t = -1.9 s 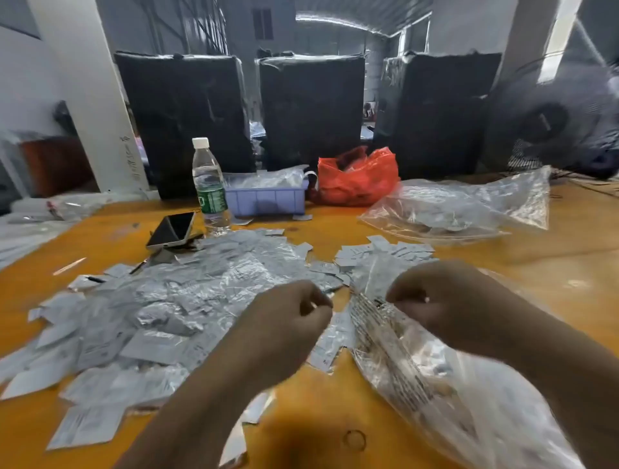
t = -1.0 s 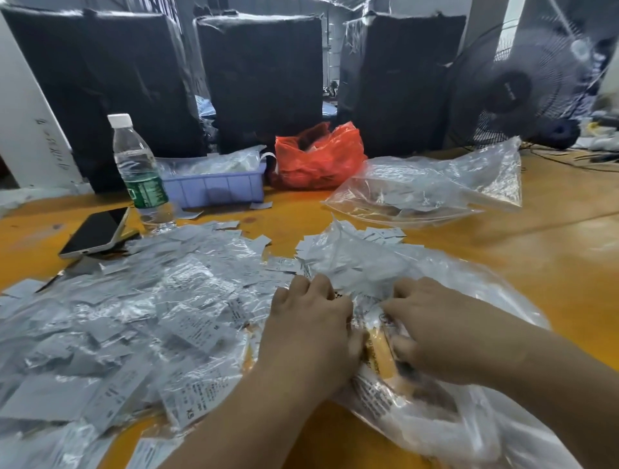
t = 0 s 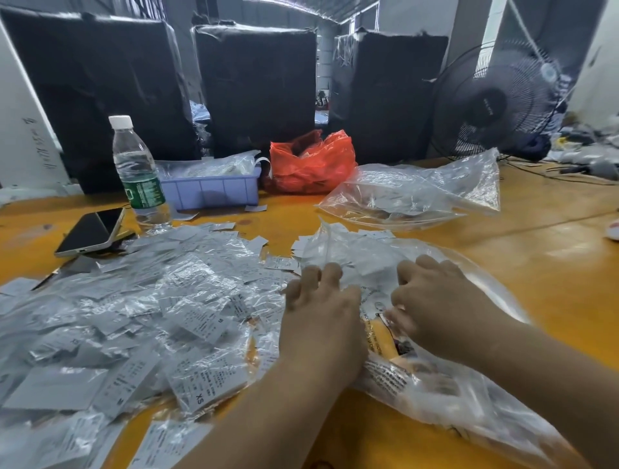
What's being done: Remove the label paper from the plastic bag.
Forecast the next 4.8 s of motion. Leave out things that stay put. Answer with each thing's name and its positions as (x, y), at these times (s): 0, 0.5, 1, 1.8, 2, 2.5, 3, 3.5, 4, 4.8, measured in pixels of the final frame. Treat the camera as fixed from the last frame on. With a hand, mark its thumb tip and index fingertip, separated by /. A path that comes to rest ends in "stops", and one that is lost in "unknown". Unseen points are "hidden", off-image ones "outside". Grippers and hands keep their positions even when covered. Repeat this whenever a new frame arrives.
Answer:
large clear plastic bag with printed text: (426, 343) (420, 320) (423, 320) (425, 321) (418, 319) (433, 329) (442, 331) (448, 311) (454, 299) (451, 290)
left hand: (360, 309)/(359, 291) (382, 326)/(377, 320) (390, 328)/(386, 322) (375, 306)/(374, 308) (366, 293)/(364, 273) (358, 306)/(349, 274) (363, 310)/(360, 276) (376, 295)/(360, 279) (325, 280)/(327, 265) (326, 272)/(317, 268)
right hand: (378, 303)/(390, 305) (440, 338)/(434, 330) (452, 323)/(444, 300) (399, 330)/(376, 309) (403, 319)/(385, 303) (407, 299)/(420, 306) (410, 292)/(427, 290) (379, 335)/(386, 299) (385, 318)/(377, 322) (330, 311)/(328, 291)

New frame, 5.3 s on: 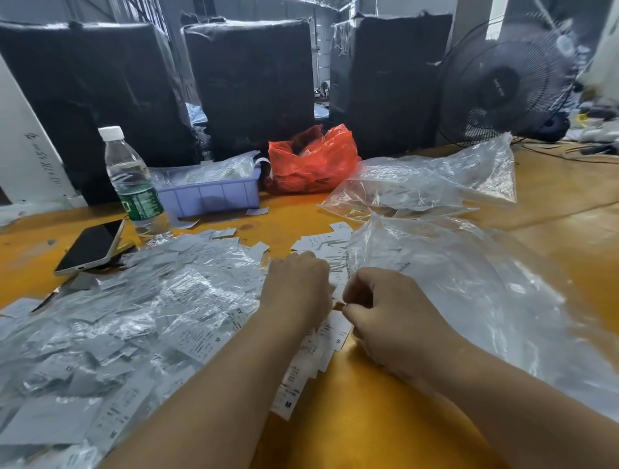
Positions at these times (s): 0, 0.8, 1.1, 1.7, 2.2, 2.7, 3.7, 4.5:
white paper size label: hidden (290, 294) (238, 349) (203, 324) (210, 336) (224, 351) (249, 336) (244, 339)
small clear plastic sleeve: hidden hidden hidden (259, 314) (253, 327) (249, 333) (252, 334) (247, 337)
left hand: (331, 274)/(323, 279) (274, 283)/(264, 307) (222, 311)/(226, 334) (189, 309)/(198, 321) (203, 321)/(219, 334) (228, 333)/(235, 345) (232, 335)/(233, 338) (218, 322)/(228, 334)
right hand: (349, 303)/(341, 303) (279, 307)/(271, 264) (235, 315)/(226, 320) (239, 342)/(235, 297) (239, 364)/(240, 304) (235, 371)/(233, 322) (239, 364)/(232, 312) (244, 345)/(245, 309)

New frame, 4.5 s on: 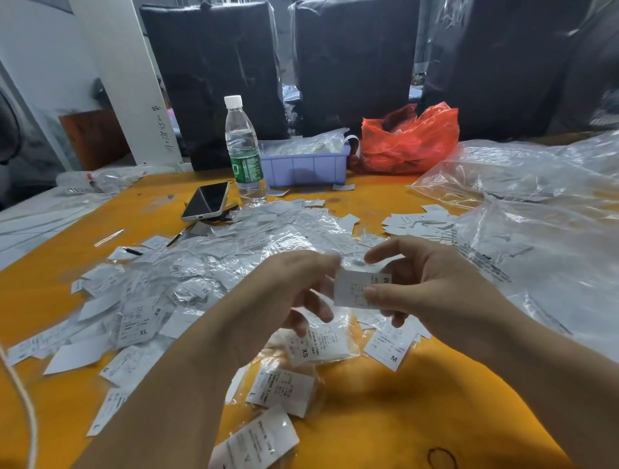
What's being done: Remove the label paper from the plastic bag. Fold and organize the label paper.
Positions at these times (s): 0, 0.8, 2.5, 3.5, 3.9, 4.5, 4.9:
large clear plastic bag with printed text: (551, 266) (551, 266) outside (537, 256) stops
white paper label marked S: hidden (400, 266) (382, 278) (406, 260) (321, 252) (323, 262) (325, 269)
small clear plastic sleeve: hidden hidden hidden hidden (364, 243) (357, 265) (362, 262)
left hand: (343, 268)/(346, 282) (295, 266)/(288, 248) (375, 287)/(390, 285) (394, 264)/(409, 273) (315, 258)/(336, 237) (361, 270)/(361, 289) (334, 258)/(345, 255)
right hand: (361, 295)/(362, 263) (434, 283)/(421, 278) (508, 318)/(498, 294) (555, 276)/(528, 251) (360, 238)/(355, 216) (355, 263)/(353, 266) (374, 261)/(379, 268)

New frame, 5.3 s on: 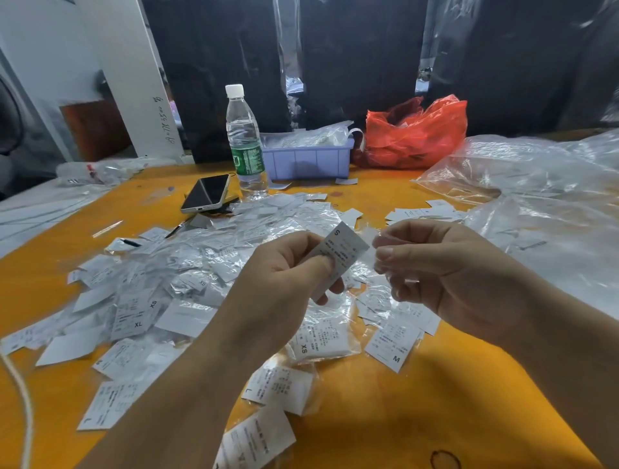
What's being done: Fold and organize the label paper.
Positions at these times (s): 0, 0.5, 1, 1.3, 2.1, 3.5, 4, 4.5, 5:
white paper label marked S: (335, 254) (343, 266) (334, 255) (339, 263) (349, 281) (342, 326) (337, 322) (338, 323) (336, 306)
small clear plastic sleeve: (373, 248) (375, 252) (369, 253) (372, 255) (368, 269) (361, 307) (369, 305) (364, 306) (370, 296)
left hand: (330, 259)/(349, 258) (348, 263)/(357, 268) (328, 258)/(346, 259) (337, 264)/(350, 266) (349, 273)/(356, 283) (347, 315)/(346, 338) (340, 309)/(343, 331) (343, 306)/(352, 325) (337, 291)/(351, 301)
right hand: (378, 267)/(374, 255) (373, 273)/(364, 272) (374, 274)/(365, 268) (372, 276)/(362, 268) (363, 275)/(355, 275) (352, 311)/(361, 319) (369, 297)/(376, 318) (354, 310)/(360, 320) (374, 285)/(374, 305)

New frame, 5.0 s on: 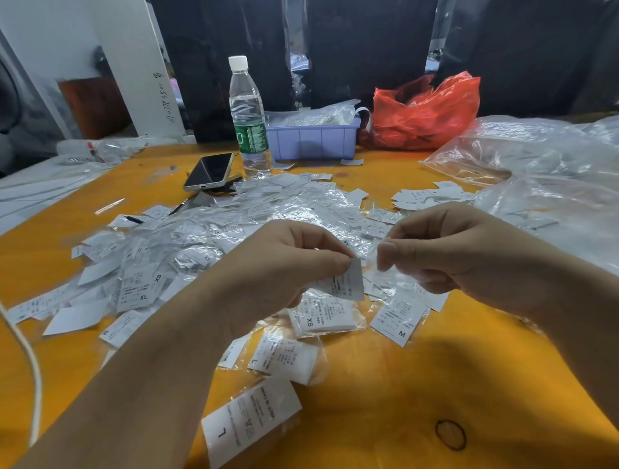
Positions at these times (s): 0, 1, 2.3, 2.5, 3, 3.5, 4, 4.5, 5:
white paper label marked S: (343, 280) (340, 273) (352, 270) (355, 273) (350, 274) (352, 276) (342, 274) (348, 271) (356, 276)
small clear plastic sleeve: (379, 269) (365, 262) (366, 257) (366, 262) (369, 262) (369, 265) (368, 266) (365, 265) (368, 270)
left hand: (345, 265)/(359, 275) (360, 249)/(364, 259) (369, 259)/(363, 230) (369, 268)/(365, 233) (373, 272)/(367, 228) (371, 262)/(361, 233) (368, 257)/(365, 258) (361, 243)/(360, 252) (370, 254)/(374, 255)
right hand: (384, 257)/(383, 279) (357, 261)/(357, 272) (364, 238)/(361, 245) (360, 242)/(360, 250) (363, 247)/(361, 257) (367, 265)/(355, 249) (370, 243)/(365, 238) (363, 252)/(359, 235) (369, 237)/(371, 242)

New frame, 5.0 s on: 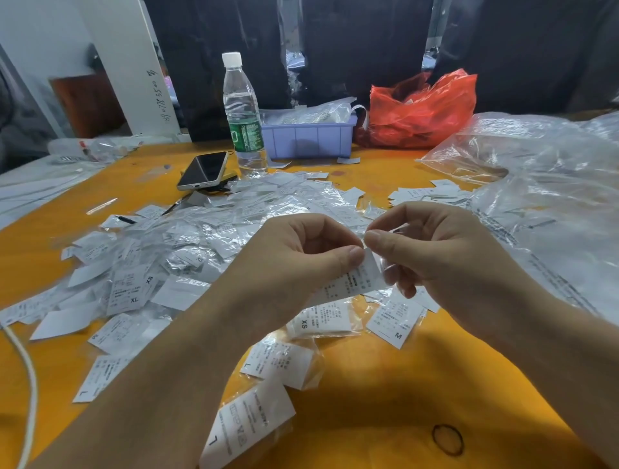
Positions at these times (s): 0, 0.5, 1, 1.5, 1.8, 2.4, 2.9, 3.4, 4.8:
white paper label marked S: (351, 278) (342, 274) (343, 271) (355, 256) (368, 250) (376, 260) (376, 272) (323, 269) (323, 269)
small clear plastic sleeve: (364, 271) (352, 270) (351, 267) (359, 256) (371, 250) (376, 260) (376, 272) (323, 269) (323, 269)
left hand: (366, 255)/(369, 256) (355, 250)/(357, 244) (356, 241)/(357, 239) (348, 249)/(345, 230) (325, 247)/(330, 231) (337, 250)/(341, 224) (365, 251)/(357, 240) (306, 237)/(308, 232) (343, 238)/(331, 223)
right hand: (364, 237)/(366, 243) (359, 257)/(350, 235) (362, 270)/(349, 230) (367, 267)/(357, 223) (363, 262)/(364, 218) (357, 264)/(360, 222) (361, 267)/(357, 224) (397, 250)/(382, 221) (409, 217)/(394, 204)

